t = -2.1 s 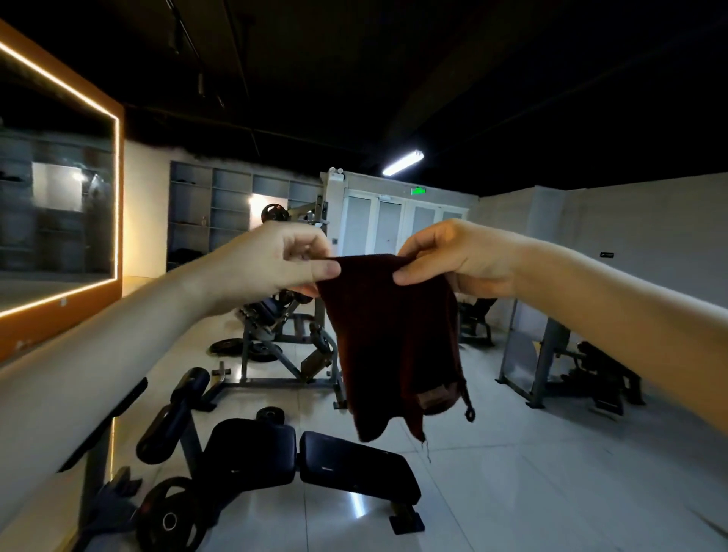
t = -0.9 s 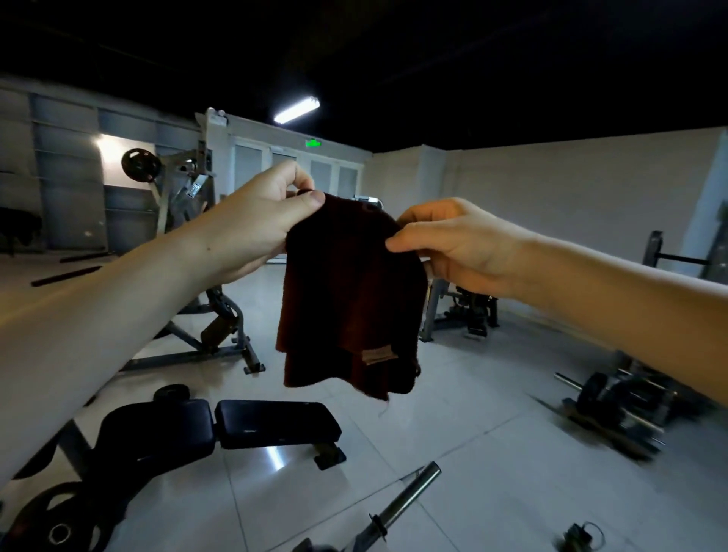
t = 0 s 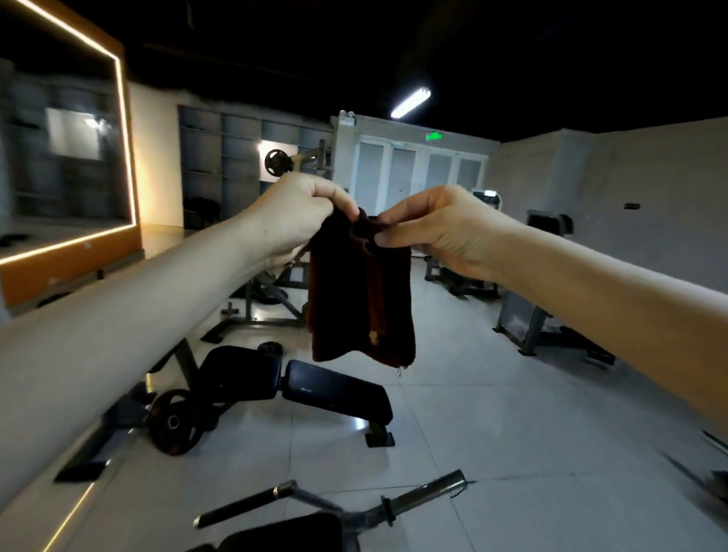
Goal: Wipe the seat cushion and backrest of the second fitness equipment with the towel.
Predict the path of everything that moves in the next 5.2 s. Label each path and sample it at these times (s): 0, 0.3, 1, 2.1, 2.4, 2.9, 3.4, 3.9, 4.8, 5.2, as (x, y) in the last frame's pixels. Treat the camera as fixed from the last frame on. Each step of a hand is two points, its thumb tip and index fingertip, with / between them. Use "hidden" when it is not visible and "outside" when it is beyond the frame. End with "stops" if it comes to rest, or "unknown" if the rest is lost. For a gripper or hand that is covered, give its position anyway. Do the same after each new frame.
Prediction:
dark maroon towel: (362, 291) (341, 293) (281, 293) (279, 295) (278, 304) (328, 406) (292, 485) outside outside outside
left hand: (322, 212)/(358, 217) (298, 219)/(338, 221) (251, 237)/(281, 238) (268, 256)/(280, 250) (274, 258)/(281, 244) (326, 357)/(326, 337) (275, 483)/(281, 466) outside outside outside
right hand: (380, 244)/(373, 234) (363, 209)/(361, 229) (296, 244)/(300, 242) (298, 245)/(296, 248) (301, 248)/(299, 249) (334, 385)/(319, 373) (307, 464)/(305, 466) outside outside outside

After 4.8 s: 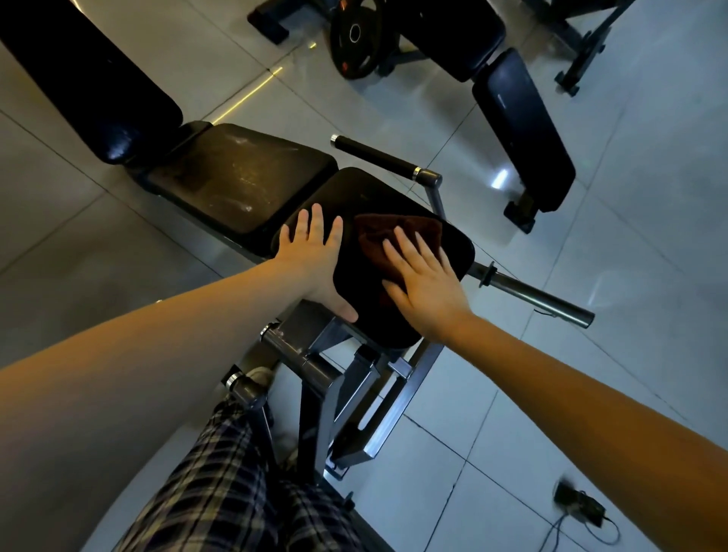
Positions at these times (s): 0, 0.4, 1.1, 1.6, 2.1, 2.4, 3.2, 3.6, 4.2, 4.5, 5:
dark maroon towel: (396, 242) (390, 236) (384, 232) (364, 188) (363, 185) (370, 210) (374, 236) (338, 188) (330, 206) (330, 240) (305, 210)
left hand: (351, 317)/(338, 213) (352, 317)/(336, 213) (353, 321)/(337, 218) (354, 320)/(335, 217) (356, 318)/(338, 216) (355, 320)/(335, 217) (354, 300)/(312, 209) (325, 289)/(313, 202) (317, 279)/(292, 219) (315, 285)/(293, 245) (290, 269)/(279, 238)
right hand: (384, 274)/(388, 233) (376, 267)/(383, 226) (377, 261)/(378, 223) (346, 203)/(354, 172) (348, 203)/(354, 170) (363, 235)/(363, 199) (362, 270)/(365, 226) (315, 202)/(322, 168) (310, 233)/(315, 192) (323, 278)/(315, 233) (291, 230)/(289, 191)

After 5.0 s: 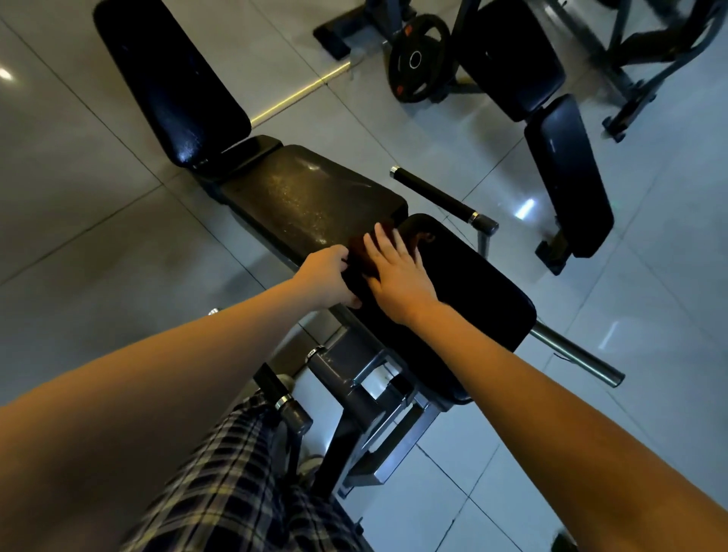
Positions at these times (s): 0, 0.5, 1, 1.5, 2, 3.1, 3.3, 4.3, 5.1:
dark maroon towel: (381, 250) (372, 257) (408, 319) (431, 338) (436, 336) (502, 297) (489, 350) (693, 343) hidden
left hand: (362, 307)/(354, 275) (326, 301)/(338, 276) (352, 284)/(383, 257) (364, 328)/(413, 268) (384, 334)/(416, 272) (437, 365)/(447, 267) (438, 367)/(446, 268) outside unknown
right hand: (366, 269)/(368, 230) (356, 286)/(350, 243) (402, 373)/(388, 319) (425, 395)/(415, 335) (419, 377)/(421, 324) (474, 305)/(493, 273) (460, 368)/(480, 327) outside/(670, 321) unknown

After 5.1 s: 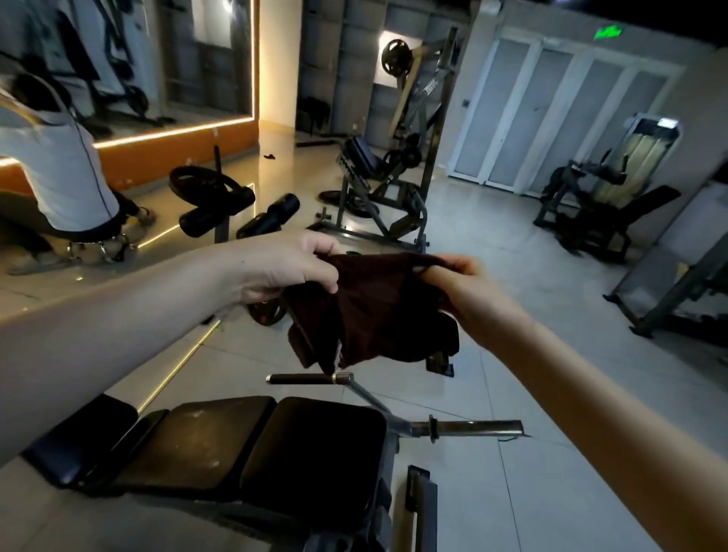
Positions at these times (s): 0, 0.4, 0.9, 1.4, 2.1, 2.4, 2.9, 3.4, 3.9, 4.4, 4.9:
dark maroon towel: (373, 307) (391, 254) (402, 209) (402, 318) (354, 430) (357, 429) (364, 455) (357, 441) (337, 426) (349, 444) (320, 431)
left hand: (336, 290)/(353, 278) (366, 217)/(368, 226) (388, 185)/(406, 188) (346, 299)/(346, 307) (336, 497)/(317, 412) (338, 498)/(320, 412) (337, 500)/(320, 414) (339, 498)/(309, 415) (336, 497)/(297, 421) stops
right hand: (410, 270)/(397, 272) (407, 177)/(406, 193) (386, 256)/(397, 183) (398, 311)/(401, 292) (346, 452)/(342, 426) (353, 442)/(337, 413) (366, 481)/(344, 449) (366, 457)/(338, 430) (343, 431)/(316, 407) (355, 476)/(332, 444) (328, 435)/(312, 412)

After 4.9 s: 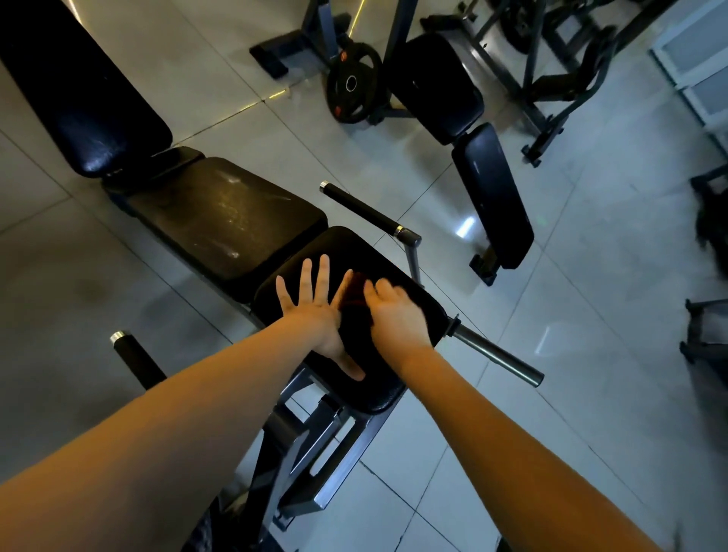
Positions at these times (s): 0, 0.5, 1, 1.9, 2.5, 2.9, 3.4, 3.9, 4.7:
dark maroon towel: (370, 296) (377, 249) (351, 304) (385, 301) (351, 268) (350, 265) (351, 288) (351, 302) (345, 344)
left hand: (360, 379)/(349, 269) (339, 371)/(327, 263) (337, 370)/(325, 263) (335, 374)/(326, 264) (337, 373)/(319, 275) (340, 368)/(317, 268) (333, 365)/(292, 264) (323, 363)/(291, 265) (276, 352)/(272, 264)
right hand: (377, 306)/(371, 269) (388, 257)/(378, 228) (341, 331)/(341, 277) (407, 268)/(400, 276) (354, 326)/(354, 308) (318, 280)/(330, 243) (329, 301)/(328, 262) (334, 322)/(323, 286) (325, 372)/(307, 332)

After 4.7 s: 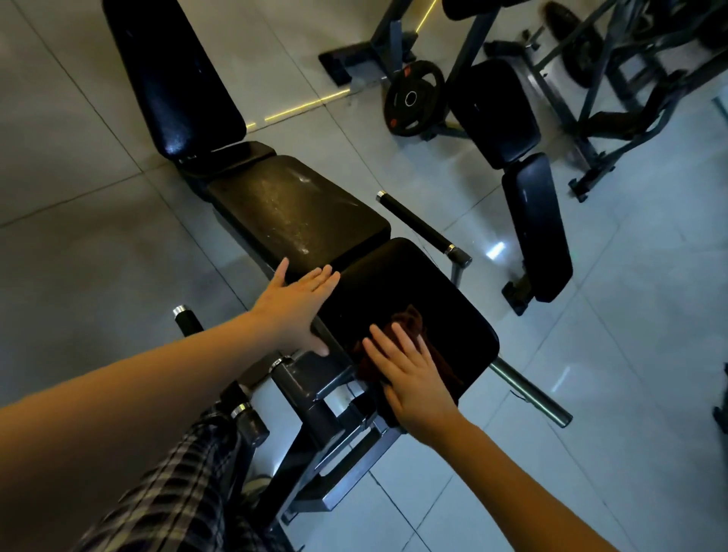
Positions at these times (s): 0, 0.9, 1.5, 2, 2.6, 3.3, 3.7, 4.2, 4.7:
dark maroon towel: (400, 351) (376, 326) (411, 376) (409, 385) (401, 377) (366, 374) (401, 421) (370, 381) (339, 342)
left hand: (333, 348)/(339, 264) (304, 334)/(340, 267) (302, 331)/(347, 273) (317, 346)/(354, 286) (329, 331)/(398, 295) (314, 325)/(382, 306) (316, 321)/(380, 306) (314, 301)/(388, 293) (320, 319)/(370, 315)
right hand: (379, 375)/(365, 334) (351, 371)/(336, 312) (385, 427)/(383, 348) (390, 403)/(381, 346) (381, 372)/(420, 361) (347, 369)/(373, 356) (406, 444)/(396, 410) unknown

